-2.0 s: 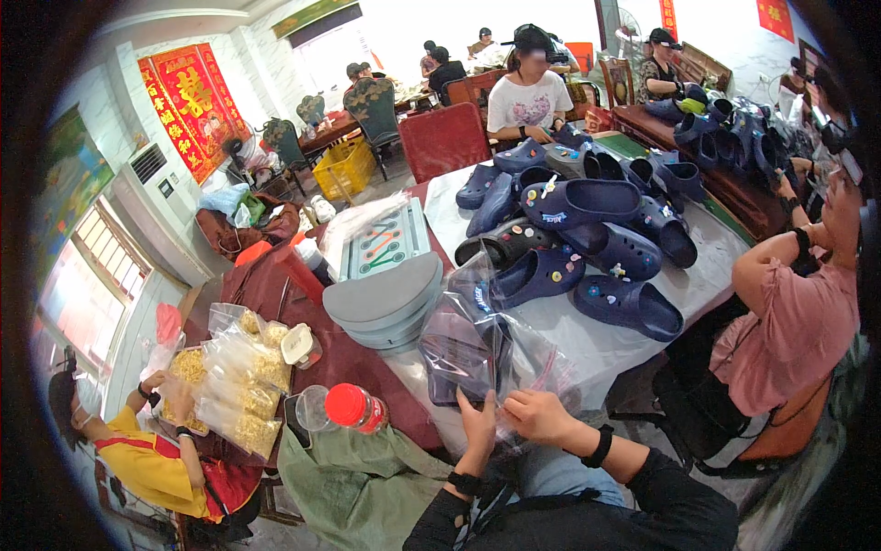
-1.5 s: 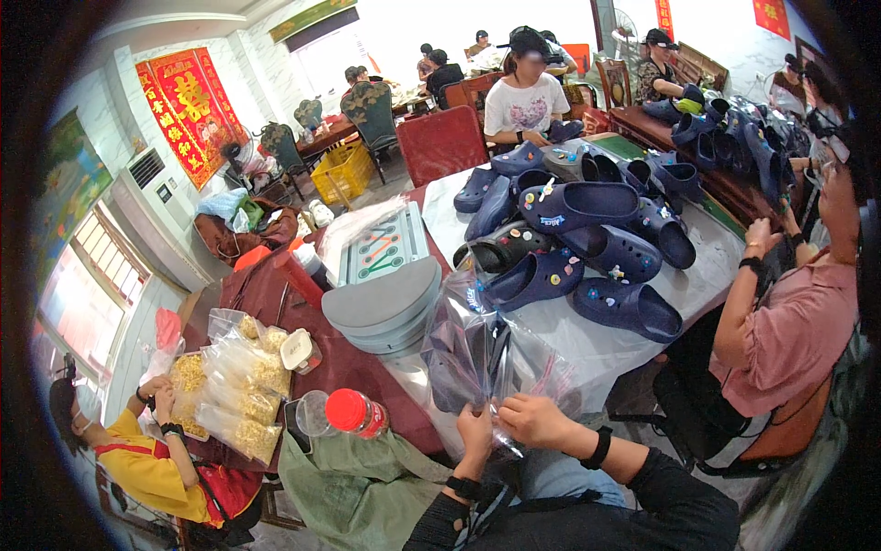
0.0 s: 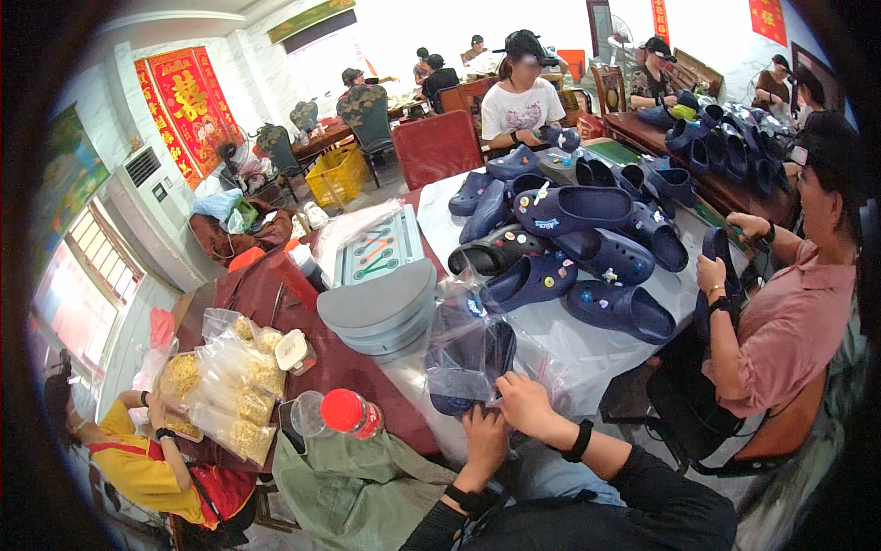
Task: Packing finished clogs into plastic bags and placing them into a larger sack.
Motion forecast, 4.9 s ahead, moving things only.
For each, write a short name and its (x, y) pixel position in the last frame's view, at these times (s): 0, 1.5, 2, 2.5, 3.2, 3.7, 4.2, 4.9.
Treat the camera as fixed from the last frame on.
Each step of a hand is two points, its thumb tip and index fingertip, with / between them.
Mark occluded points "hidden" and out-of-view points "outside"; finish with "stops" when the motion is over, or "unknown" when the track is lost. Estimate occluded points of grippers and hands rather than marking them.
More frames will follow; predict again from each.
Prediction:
clear plastic bag with a pair of navy clogs: (468, 355) (476, 364) (477, 356) (482, 359) (491, 359) (491, 357) (490, 358) (487, 347)
left hand: (504, 425)/(504, 414) (512, 433)/(515, 427) (499, 432)/(476, 411) (487, 426)/(436, 392) (495, 432)/(459, 395) (494, 423)/(488, 412) (497, 429)/(491, 416) (485, 420)/(485, 417)
right hand: (503, 403)/(502, 388) (513, 409)/(511, 391) (521, 404)/(520, 390) (520, 404)/(533, 389) (534, 398)/(547, 385) (547, 384)/(554, 371) (502, 424)/(507, 393) (516, 406)/(527, 380)

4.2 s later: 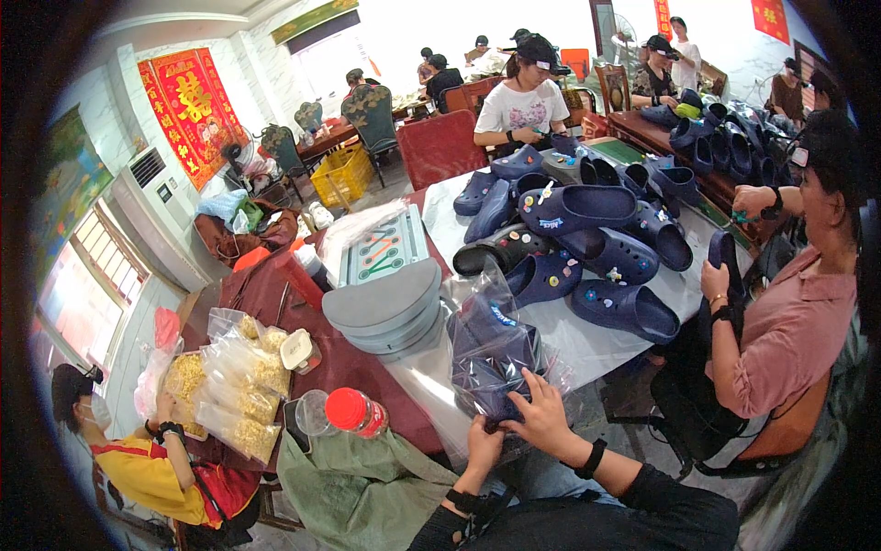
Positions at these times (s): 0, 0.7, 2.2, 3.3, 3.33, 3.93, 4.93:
clear plastic bag with a pair of navy clogs: (496, 358) (492, 348) (500, 363) (393, 498) (395, 501) (372, 504) hidden
left hand: (502, 430)/(496, 417) (490, 420)/(490, 417) (446, 475)/(440, 463) (422, 516)/(411, 516) (419, 517)/(408, 517) outside (404, 440)/(405, 441)
right hand: (507, 424)/(512, 393) (521, 407)/(532, 381) (546, 383)/(540, 366) (424, 474)/(417, 471) (423, 476)/(416, 472) (400, 516)/(376, 509) (423, 538)/(400, 517)

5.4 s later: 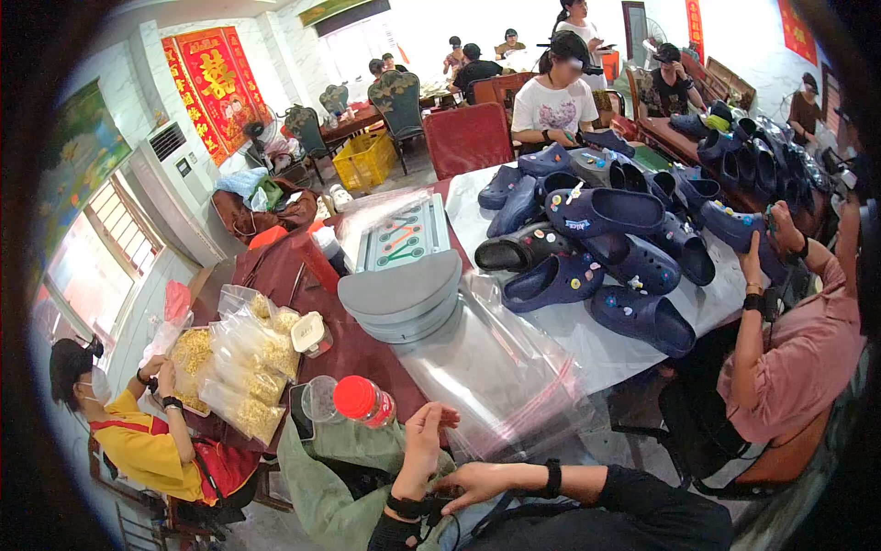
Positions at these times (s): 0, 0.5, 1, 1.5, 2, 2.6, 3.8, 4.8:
navy clog with small charms: (643, 318) (643, 318) (643, 318) (643, 318) (638, 320) (589, 392) (535, 418) (511, 407)
clear plastic bag: (493, 369) (493, 369) (493, 369) (496, 361) (498, 366) (490, 370) (486, 359) (479, 349)
left hand: (435, 406)/(451, 413) (539, 478)/(538, 450) (537, 468)/(537, 436) (492, 432)/(486, 412) (497, 431)/(497, 412) (499, 428)/(496, 404) (467, 414)/(455, 385) (481, 400)/(473, 375)
right hand: (443, 506)/(435, 489) (437, 444)/(438, 440) (459, 452)/(468, 445) (558, 386)/(564, 373) (639, 346)/(649, 341) (623, 402)/(613, 398) (549, 414)/(539, 417) (516, 398)/(509, 401)

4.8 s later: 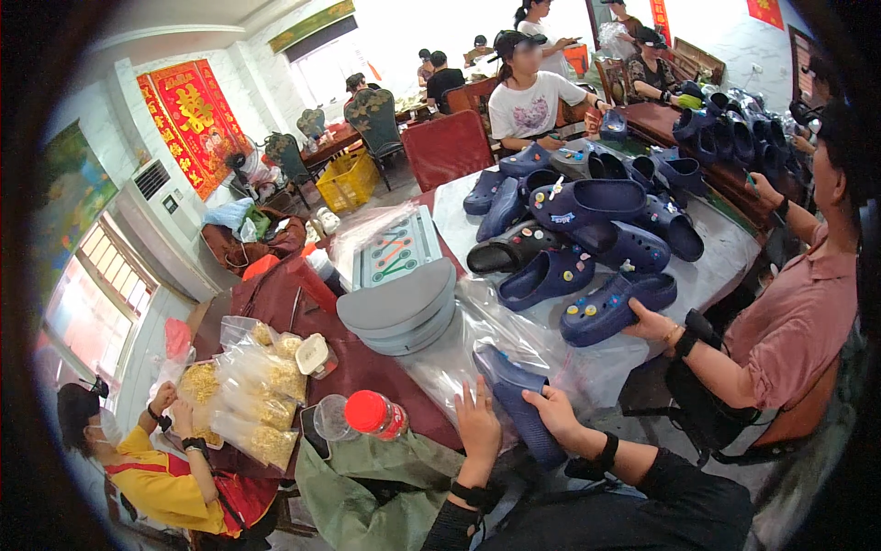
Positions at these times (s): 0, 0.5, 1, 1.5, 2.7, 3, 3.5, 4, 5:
navy clog with small charms: (520, 402) (529, 400) (530, 383) (517, 387) (509, 358) (504, 343) (503, 355) stops
clear plastic bag: (482, 351) (486, 357) (502, 351) (495, 360) (490, 363) stops
left hand: (490, 399)/(480, 376) (525, 420)/(521, 393) (523, 434)/(514, 406) (490, 440)/(466, 416) (492, 429)/(486, 414) (490, 430)/(484, 416) (504, 432)/(487, 412) (505, 431)/(488, 410) (525, 425)/(505, 407)
right hand: (524, 393)/(517, 397) (544, 397)/(537, 401) (547, 384)/(540, 392) (535, 385)/(526, 386) (511, 416)/(533, 374) (522, 384)/(530, 354) (570, 390)/(567, 374) (606, 323)/(619, 297) (634, 209)/(645, 198)

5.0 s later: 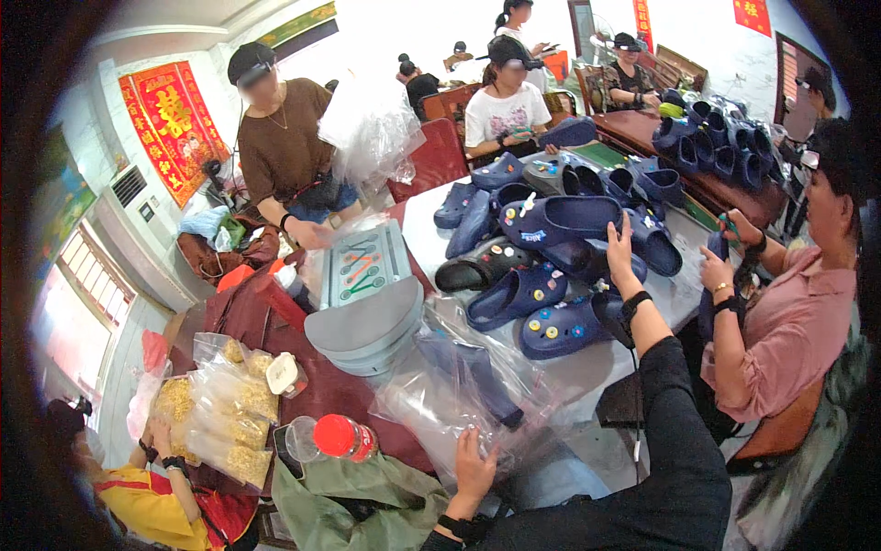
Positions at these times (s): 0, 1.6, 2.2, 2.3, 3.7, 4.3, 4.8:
navy clog with white figure and logo charms: (562, 220) (570, 461) (568, 454) (565, 452) (566, 444) (542, 435) (557, 434)
clear plastic bag: (461, 390) (463, 389) (459, 392) (459, 392) (451, 384) (448, 375) (453, 382)
left hand: (496, 445)/(475, 428) (488, 448)/(473, 435) (475, 466)/(458, 442) (475, 466)/(459, 442) (474, 442)/(465, 426) (480, 452)/(466, 430) (485, 451)/(473, 428)
right hand: (610, 223)/(622, 211) (645, 428)/(636, 420) (646, 432)/(636, 419) (644, 435)/(635, 419) (636, 450)/(641, 422) (608, 460)/(615, 429) (622, 455)/(634, 428)

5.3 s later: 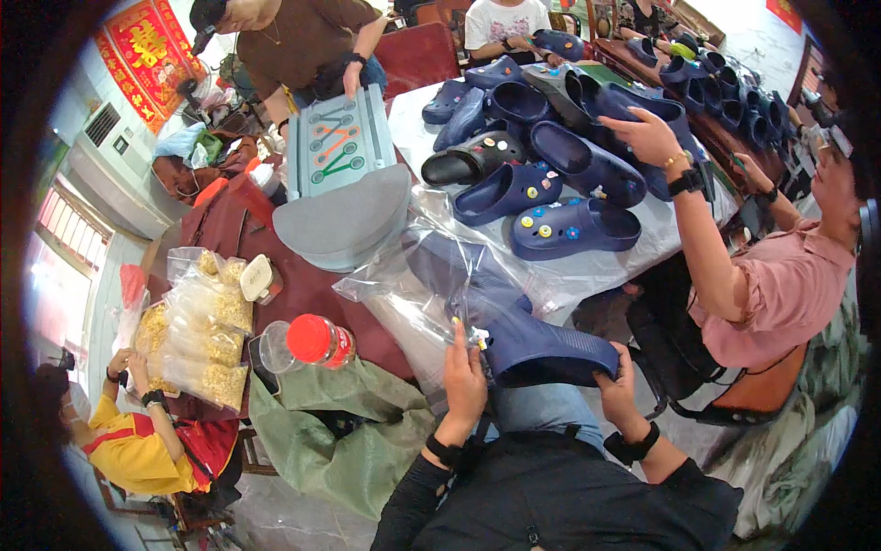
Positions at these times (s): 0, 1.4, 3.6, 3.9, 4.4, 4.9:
navy clog with small charms: (458, 269) (458, 269) (458, 269) (444, 276) (429, 280) (426, 274)
navy clog with white figure and logo charms: (534, 344) (506, 348) (428, 321) (420, 315) (421, 310) (419, 300)
clear plastic bag: (438, 278) (436, 284) (442, 301) (434, 295) (432, 294) (426, 287)
left hand: (475, 349)/(458, 322) (455, 350)/(451, 334) (445, 365)/(441, 342) (442, 366)/(440, 342) (444, 367)/(441, 342) (460, 366)/(459, 340)
right hand: (591, 375)/(602, 347) (556, 376)/(564, 351) (485, 395)/(465, 349) (481, 393)/(452, 353) (474, 389)/(455, 348) (490, 369)/(482, 327)

